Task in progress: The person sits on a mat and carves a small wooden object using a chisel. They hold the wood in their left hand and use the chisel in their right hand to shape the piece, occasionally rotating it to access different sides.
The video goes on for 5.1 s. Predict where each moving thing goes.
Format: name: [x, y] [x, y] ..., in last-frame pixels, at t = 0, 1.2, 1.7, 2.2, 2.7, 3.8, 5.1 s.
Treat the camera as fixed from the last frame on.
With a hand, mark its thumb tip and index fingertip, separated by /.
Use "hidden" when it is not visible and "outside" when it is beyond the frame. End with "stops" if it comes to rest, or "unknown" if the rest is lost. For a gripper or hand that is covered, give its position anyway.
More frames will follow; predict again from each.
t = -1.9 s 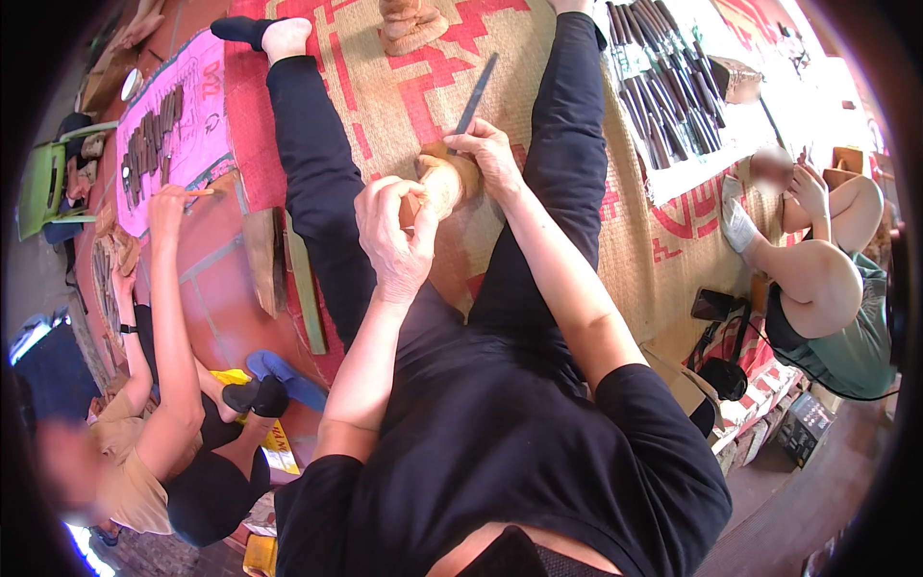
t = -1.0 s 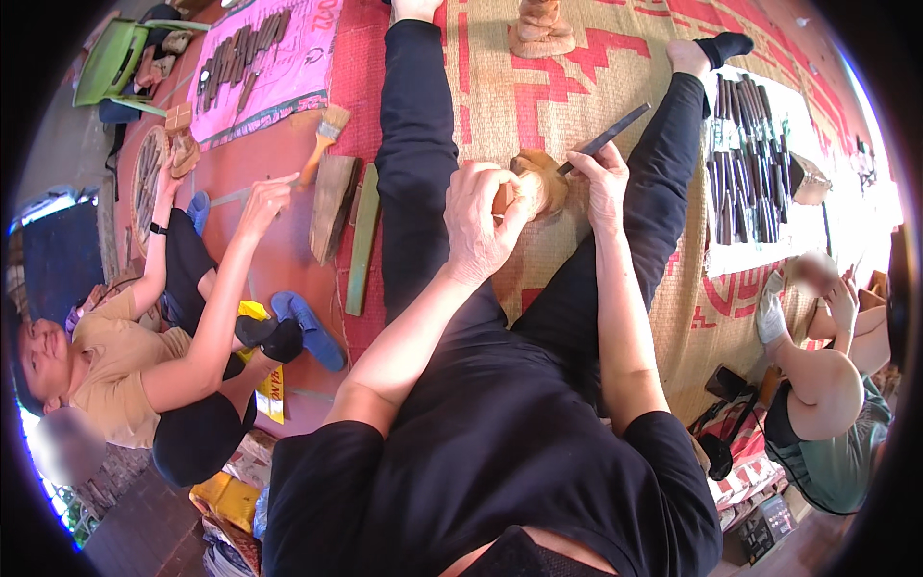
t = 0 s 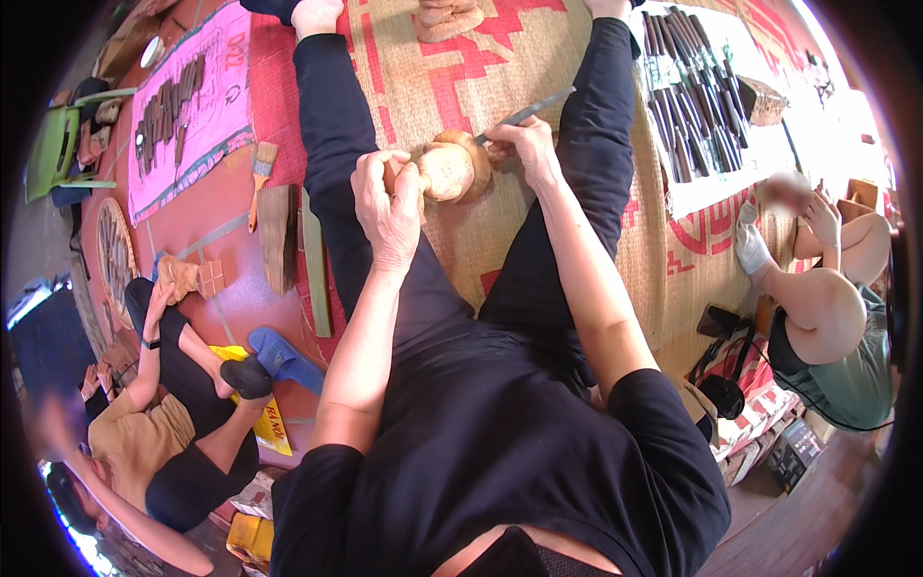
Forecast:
flat steel chisel: [524, 115] [542, 103] [510, 105] [514, 106] [538, 100] [538, 105] [534, 125]
left hand: [407, 167]/[403, 161] [420, 161]/[411, 154] [429, 159]/[419, 152] [442, 148]/[430, 146] [440, 155]/[426, 150] [449, 150]/[435, 144] [403, 167]/[388, 149]
right hand: [493, 127]/[498, 127] [501, 117]/[503, 114] [484, 122]/[485, 120] [496, 117]/[494, 116] [506, 111]/[504, 109] [507, 112]/[509, 112] [504, 132]/[505, 130]

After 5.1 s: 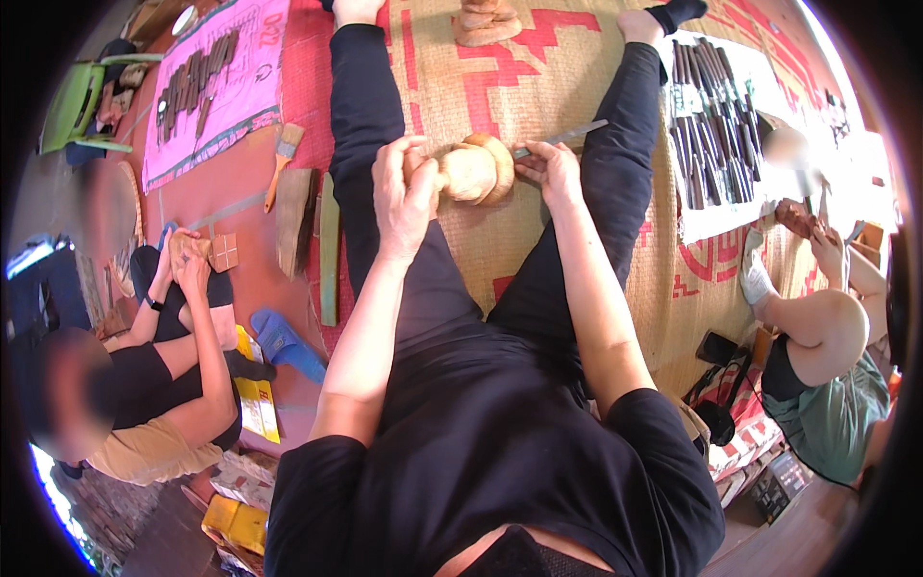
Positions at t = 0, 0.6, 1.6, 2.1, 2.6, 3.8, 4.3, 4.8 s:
carved wooden figurine: [469, 172] [471, 174] [464, 162] [465, 157] [441, 148] [483, 186] [487, 176] [487, 179]
flat steel chisel: [560, 138] [557, 130] [564, 129] [562, 129] [574, 131] [546, 144] [523, 162] [537, 154]
left hand: [433, 163]/[420, 144] [483, 214]/[399, 145] [483, 184]/[408, 134] [498, 175]/[480, 152] [436, 118]/[461, 127] [494, 259]/[430, 204] [496, 236]/[446, 189] [468, 213]/[451, 192]
right hand: [530, 142]/[531, 141] [519, 145]/[520, 143] [531, 141]/[536, 144] [526, 144]/[526, 142] [537, 141]/[535, 142] [516, 163]/[519, 159] [494, 187]/[499, 176] [511, 172]/[512, 170]

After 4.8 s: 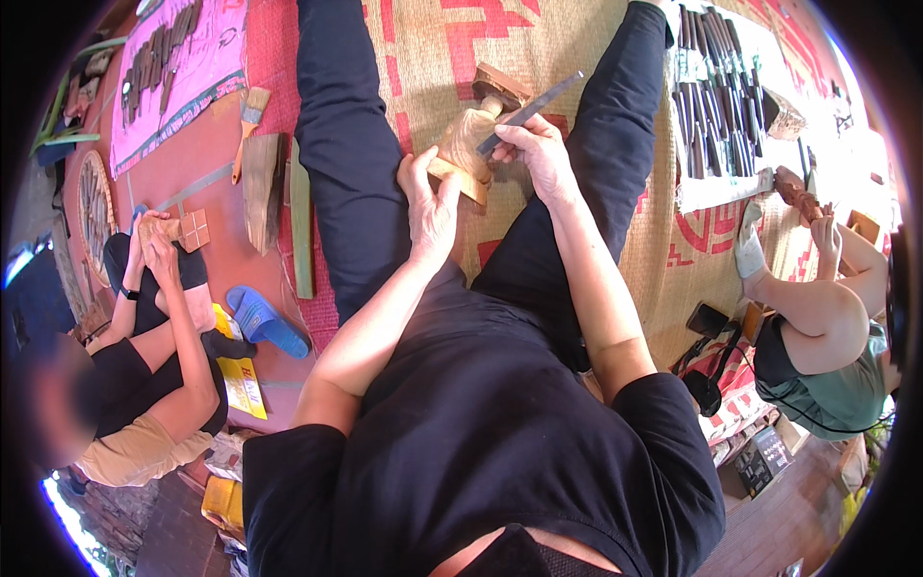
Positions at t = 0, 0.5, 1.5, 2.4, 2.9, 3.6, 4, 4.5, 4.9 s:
flat steel chisel: [529, 111] [513, 129] [504, 128] [495, 129] [506, 116] [497, 130] [508, 119] [505, 116] [498, 119]
left hand: [451, 174]/[433, 151] [475, 191]/[427, 147] [482, 198]/[436, 150] stops
right hand: [500, 129]/[500, 127] [485, 151]/[489, 146] [483, 149]/[484, 145] [477, 153]/[474, 145] [481, 143]/[484, 137] [477, 152]/[480, 149] [484, 140]/[484, 133] [481, 142]/[479, 133] [477, 143]/[476, 135]

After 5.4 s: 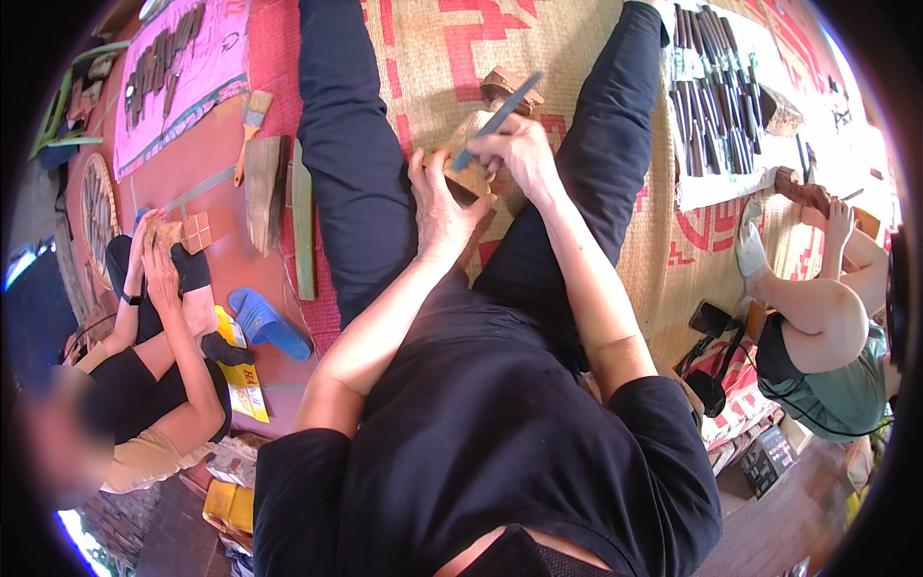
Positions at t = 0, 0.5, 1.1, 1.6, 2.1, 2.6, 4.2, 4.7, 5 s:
flat steel chisel: [498, 121] [505, 113] [507, 114] [491, 115] [495, 121] [510, 115] [504, 108] [524, 128] [518, 140]
left hand: [489, 199]/[443, 150] [490, 199]/[445, 150] [490, 200]/[445, 150] [490, 200]/[443, 147] [489, 205]/[427, 149] [490, 201]/[433, 142] [463, 175]/[410, 147] [461, 188]/[415, 118] [463, 185]/[410, 117]
right hand: [475, 141]/[480, 139] [481, 139]/[484, 133] [481, 138]/[486, 137] [470, 142]/[477, 140] [475, 145]/[481, 145] [484, 139]/[487, 136] [481, 131]/[484, 126] [497, 147]/[502, 144] [490, 150]/[499, 147]

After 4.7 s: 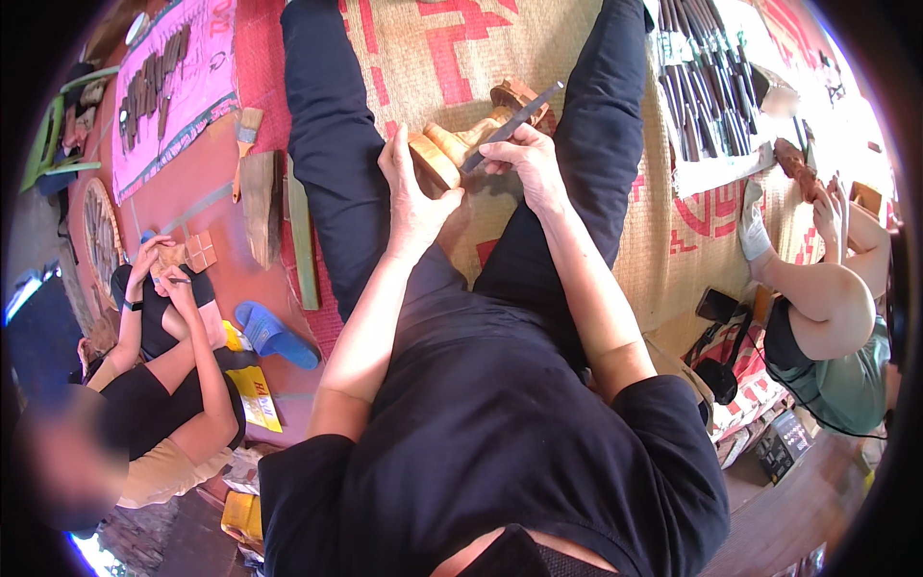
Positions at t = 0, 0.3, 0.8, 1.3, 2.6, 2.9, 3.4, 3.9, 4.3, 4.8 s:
right hand: [486, 146]/[491, 143] [479, 150]/[487, 146] [484, 140]/[490, 137] [476, 143]/[478, 138] [472, 136]/[477, 130] [475, 134]/[478, 128] [472, 143]/[477, 134] [481, 138]/[487, 130] [480, 134]/[486, 129] [475, 138]/[479, 131]

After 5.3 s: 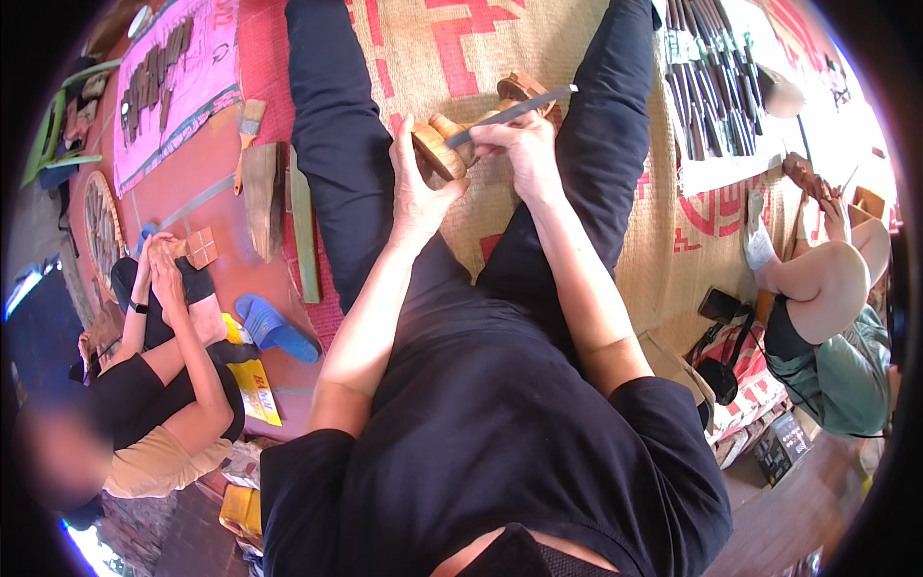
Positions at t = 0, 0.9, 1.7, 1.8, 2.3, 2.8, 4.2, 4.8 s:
flat steel chisel: [511, 115] [512, 111] [525, 129] [513, 131] [524, 126] [516, 129] [525, 118] [505, 127]
right hand: [479, 129]/[486, 122] [481, 127]/[490, 120] [499, 136]/[497, 136] [496, 136]/[497, 135] [501, 131]/[504, 130] [495, 135]/[500, 133] [501, 122]/[508, 121] [483, 133]/[492, 132]

